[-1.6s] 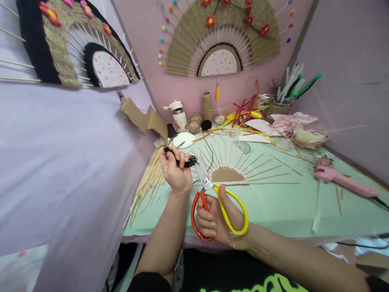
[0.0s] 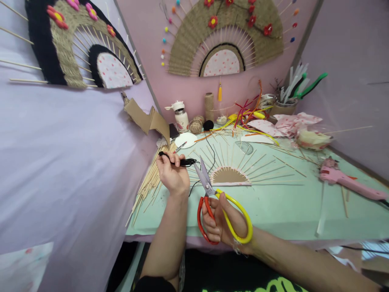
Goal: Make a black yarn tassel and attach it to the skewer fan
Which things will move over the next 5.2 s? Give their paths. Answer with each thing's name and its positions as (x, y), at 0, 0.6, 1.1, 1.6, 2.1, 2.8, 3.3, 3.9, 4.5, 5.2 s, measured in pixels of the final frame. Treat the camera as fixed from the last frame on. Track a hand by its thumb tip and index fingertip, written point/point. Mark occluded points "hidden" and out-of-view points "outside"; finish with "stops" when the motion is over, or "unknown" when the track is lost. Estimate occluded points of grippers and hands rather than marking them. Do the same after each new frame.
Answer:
scissors with red and yellow handles: (212, 195) (215, 191) (218, 191) (233, 179) (223, 163) (211, 205) (212, 199) (215, 189) (228, 173) (232, 156)
black yarn tassel: (181, 161) (190, 165) (194, 164) (190, 165) (196, 164) (179, 161) (183, 162) (191, 163) (195, 166) (208, 166)
left hand: (165, 152)/(167, 155) (180, 151)/(181, 155) (177, 151)/(180, 154) (173, 152)/(174, 153) (185, 154)/(186, 150) (164, 155)/(167, 157) (169, 155)/(170, 158) (176, 153)/(177, 159) (178, 152)/(179, 158) (203, 154)/(207, 157)
right hand: (221, 188)/(206, 212) (223, 188)/(208, 206) (225, 187)/(213, 206) (239, 178)/(227, 193) (206, 175)/(218, 169) (221, 200)/(209, 221) (218, 196)/(210, 213) (217, 191)/(208, 202) (225, 173)/(223, 187) (217, 167)/(224, 168)

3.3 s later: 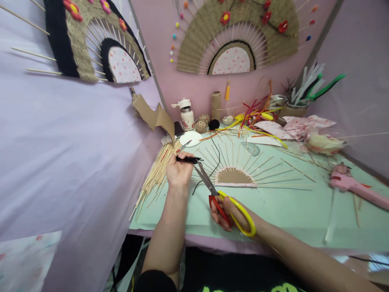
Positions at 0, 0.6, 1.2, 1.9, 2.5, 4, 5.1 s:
scissors with red and yellow handles: (218, 198) (221, 189) (236, 172) (241, 156) (247, 153) (233, 203) (239, 187)
black yarn tassel: (188, 160) (197, 161) (200, 164) (213, 165) (210, 168) (189, 161) (197, 166)
left hand: (175, 152)/(176, 155) (182, 150)/(183, 157) (184, 150)/(185, 156) (209, 153)/(214, 155) (211, 155)/(212, 155) (180, 143)/(182, 150) (189, 146)/(191, 159)
right hand: (224, 196)/(214, 212) (223, 190)/(213, 201) (232, 173)/(229, 187) (223, 167)/(230, 168) (229, 164)/(234, 165) (243, 193)/(230, 225) (246, 181)/(231, 206)

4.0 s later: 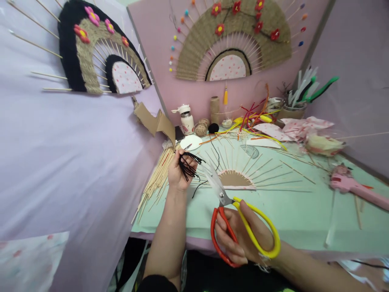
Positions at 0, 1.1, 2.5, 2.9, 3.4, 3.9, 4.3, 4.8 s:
scissors with red and yellow handles: (227, 204) (232, 189) (225, 203) stops
black yarn tassel: (188, 165) (195, 169) (192, 160) (205, 165) (208, 165) (208, 166) (209, 166) (203, 162)
left hand: (179, 148)/(180, 154) (187, 150)/(190, 163) (181, 151)/(186, 142) (203, 158)/(205, 146) (203, 169)/(206, 145) (205, 155)/(210, 152) (211, 158)/(212, 157) (198, 151)/(198, 152)
right hand: (239, 195)/(226, 227) (242, 183)/(228, 208) (240, 208)/(232, 203) (209, 176)/(208, 176) (217, 171)/(215, 174) (223, 165)/(218, 167) (223, 167)/(224, 163) (207, 191)/(204, 178)

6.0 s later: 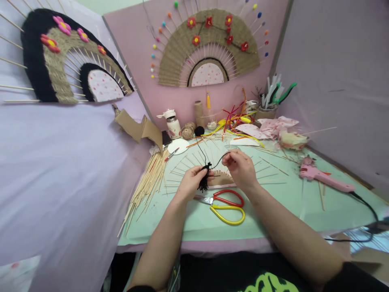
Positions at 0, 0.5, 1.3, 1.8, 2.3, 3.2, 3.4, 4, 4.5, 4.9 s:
black yarn tassel: (204, 178) (203, 179) (206, 172) (208, 165) (206, 170) (212, 173) (211, 173) (211, 172) (206, 169) (202, 168)
left hand: (211, 168)/(210, 171) (203, 165)/(206, 174) (203, 165)/(205, 168) (201, 164)/(200, 167) (204, 168)/(205, 170) (209, 170)/(209, 170) (209, 168)/(208, 169) (208, 167)/(207, 169) (203, 164)/(201, 166) (198, 161)/(193, 164)
right hand: (229, 153)/(227, 159) (228, 153)/(233, 162) (210, 170)/(209, 169) (211, 166)/(211, 166) (212, 167)/(211, 163) (211, 167)/(213, 168) (210, 168)/(212, 168) (211, 162)/(216, 169) (220, 158)/(225, 161) (227, 153)/(227, 152)

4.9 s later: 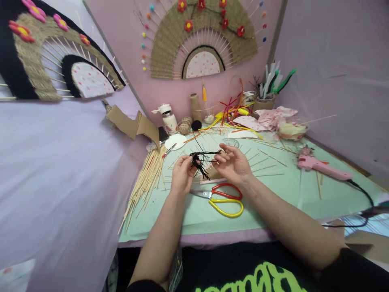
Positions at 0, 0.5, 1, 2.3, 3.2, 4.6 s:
black yarn tassel: (199, 163) (201, 166) (204, 167) (199, 166) (205, 171) (205, 164)
left hand: (194, 156)/(190, 159) (199, 158)/(196, 161) (200, 160)/(197, 161) (195, 157)/(190, 157) (202, 164)/(202, 161) (202, 160)/(204, 157)
right hand: (224, 146)/(224, 146) (204, 165)/(206, 167) (206, 163)/(208, 167) (219, 148)/(220, 151) (217, 150)/(216, 150) (209, 165)/(203, 160)

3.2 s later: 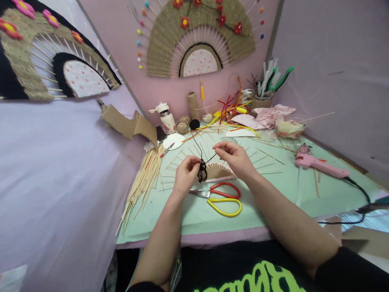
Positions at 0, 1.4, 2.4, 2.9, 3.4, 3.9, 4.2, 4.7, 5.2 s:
black yarn tassel: (202, 170) (202, 164) (199, 161) (201, 162) (199, 163) (199, 162) (203, 165) stops
left hand: (200, 164)/(200, 160) (200, 159)/(202, 157) (200, 162)/(198, 153) (199, 163)/(200, 152) (196, 163)/(199, 152) (196, 162)/(199, 152) (201, 165)/(206, 153) (205, 165)/(205, 152) (203, 163)/(202, 159)
right hand: (214, 150)/(214, 150) (206, 164)/(200, 159) (203, 166)/(203, 168) (208, 162)/(206, 156) (205, 162)/(208, 165) (212, 154)/(211, 154) (206, 160)/(206, 158) (207, 157)/(209, 158) (205, 160)/(207, 161)

